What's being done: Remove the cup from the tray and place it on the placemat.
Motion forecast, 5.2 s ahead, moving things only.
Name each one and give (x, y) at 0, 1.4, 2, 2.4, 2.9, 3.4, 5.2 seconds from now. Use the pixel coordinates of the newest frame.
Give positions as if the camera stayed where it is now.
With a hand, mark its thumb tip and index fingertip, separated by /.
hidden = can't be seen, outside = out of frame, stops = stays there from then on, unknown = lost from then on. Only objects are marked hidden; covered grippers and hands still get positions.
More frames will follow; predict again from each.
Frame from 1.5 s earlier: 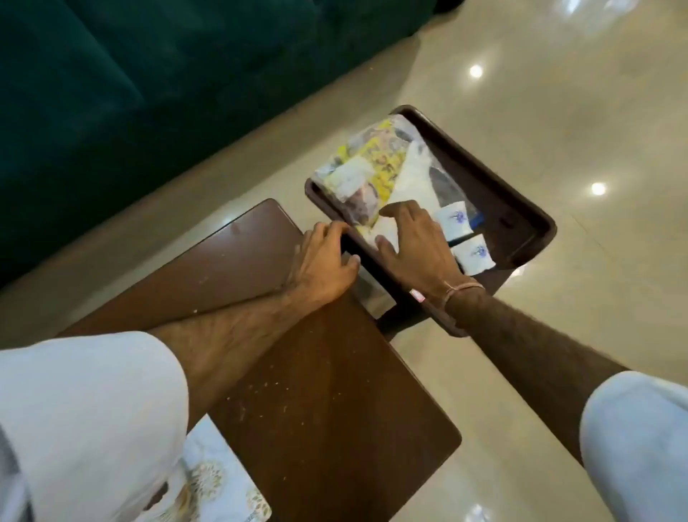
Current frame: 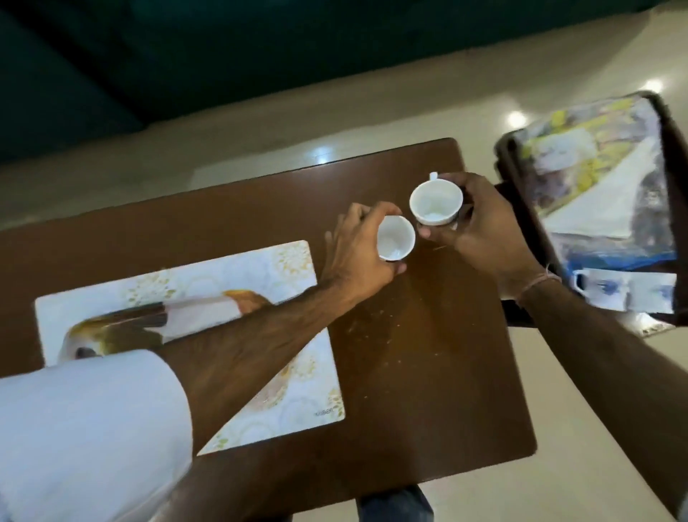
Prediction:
white cup with blue print: (394, 238) (158, 386) stops
white cup with blue print: (436, 202) (142, 344) (147, 346) stops
white cup with blue print: (603, 288) (603, 288) (603, 288) (603, 288) (617, 285) (621, 270) (172, 339)
white cup with blue print: (651, 292) (651, 292) (651, 292) (650, 292) (649, 292) (663, 290) (192, 380)
left hand: (406, 266)/(394, 211) (161, 412)/(111, 369) (353, 286)/(337, 247) (557, 281)/(552, 248) (641, 302)/(597, 252) (631, 303)/(623, 250) (134, 341)/(174, 319)
right hand: (419, 233)/(441, 181) (163, 359)/(119, 320) (378, 269)/(375, 220) (610, 254)/(632, 225) (641, 282)/(658, 276) (644, 292)/(685, 274) (197, 415)/(214, 354)

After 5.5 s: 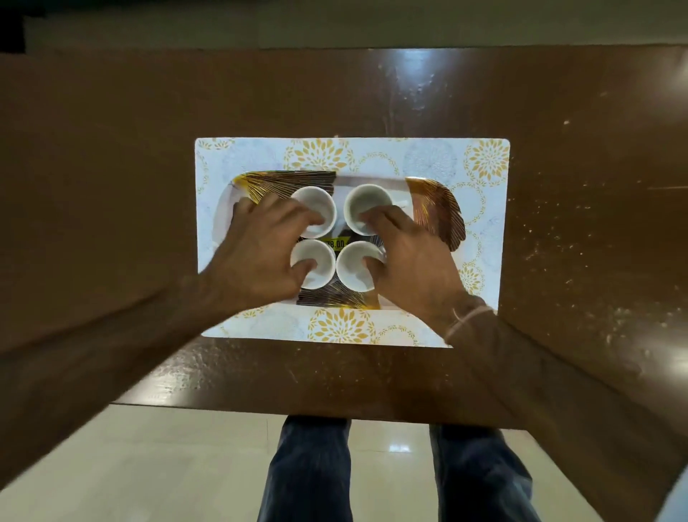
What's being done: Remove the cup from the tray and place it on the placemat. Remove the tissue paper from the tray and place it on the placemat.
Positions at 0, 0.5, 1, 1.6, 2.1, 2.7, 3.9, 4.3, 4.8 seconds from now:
folded white tissue paper: outside outside outside outside outside outside outside (567, 298) (422, 288)
left hand: (314, 266)/(316, 223) (315, 248)/(318, 228) (382, 209)/(380, 178) outside outside outside outside (550, 302)/(525, 299) (378, 296)/(356, 302)
right hand: (369, 259)/(365, 218) (359, 252)/(351, 228) (432, 227)/(442, 192) outside outside outside outside (611, 268)/(595, 260) (450, 262)/(461, 257)

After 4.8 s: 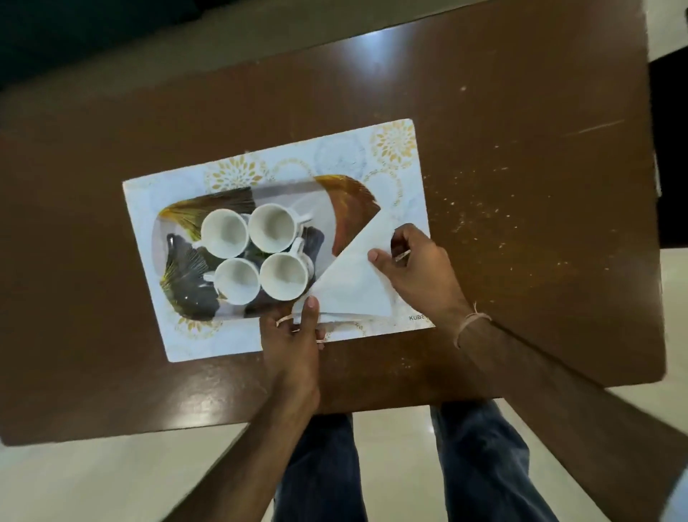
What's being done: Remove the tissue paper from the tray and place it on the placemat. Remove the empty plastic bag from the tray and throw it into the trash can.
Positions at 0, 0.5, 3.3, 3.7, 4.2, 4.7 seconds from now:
folded white tissue paper: (355, 280) (357, 273) (350, 246) stops
left hand: (310, 295)/(295, 304) (361, 335)/(334, 283) outside outside outside outside
right hand: (370, 250)/(385, 243) (350, 299)/(340, 264) outside outside outside outside

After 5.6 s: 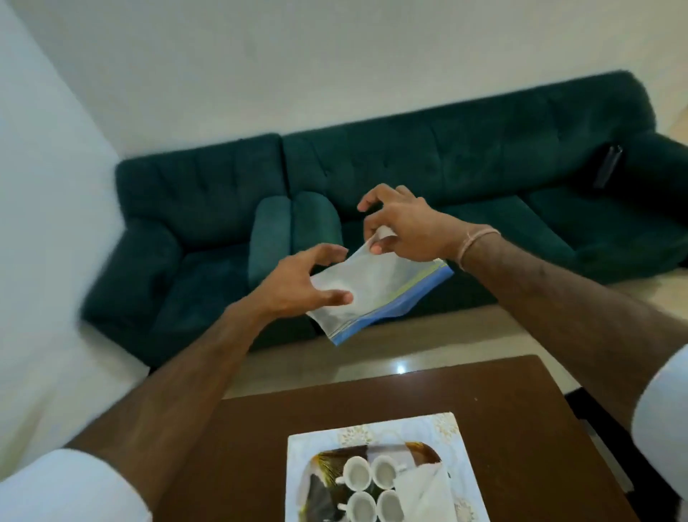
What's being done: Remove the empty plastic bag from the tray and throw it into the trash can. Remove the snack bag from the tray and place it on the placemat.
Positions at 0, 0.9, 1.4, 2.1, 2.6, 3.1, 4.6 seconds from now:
clear zip bag with blue seal: (376, 285) outside outside (103, 515) outside outside hidden
left hand: (354, 298)/(347, 256) (0, 347)/(13, 299) outside outside outside (69, 506)/(62, 490) outside
right hand: (371, 251)/(368, 248) (77, 317)/(45, 293) (33, 417)/(19, 428) outside/(119, 510) outside (77, 496)/(74, 480) (24, 76)/outside

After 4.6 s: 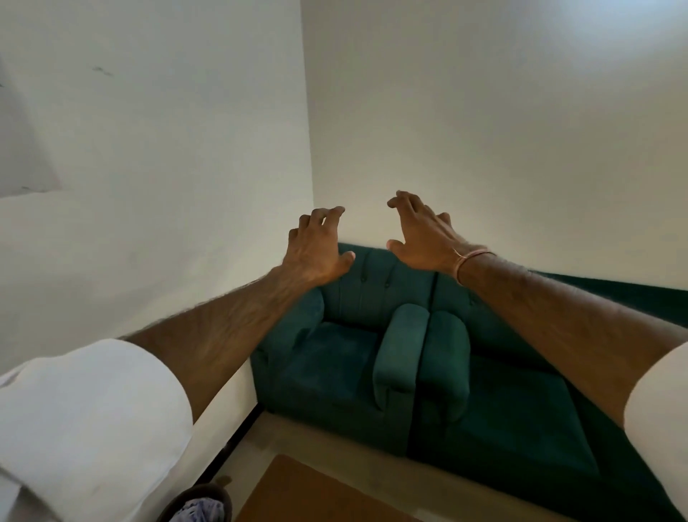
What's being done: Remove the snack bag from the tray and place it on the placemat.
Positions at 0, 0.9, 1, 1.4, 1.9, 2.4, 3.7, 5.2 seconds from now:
left hand: (352, 253)/(338, 207) (495, 479)/(490, 439) outside/(510, 485) outside outside outside outside outside
right hand: (390, 245)/(393, 201) (581, 509)/(586, 473) outside outside outside outside outside outside

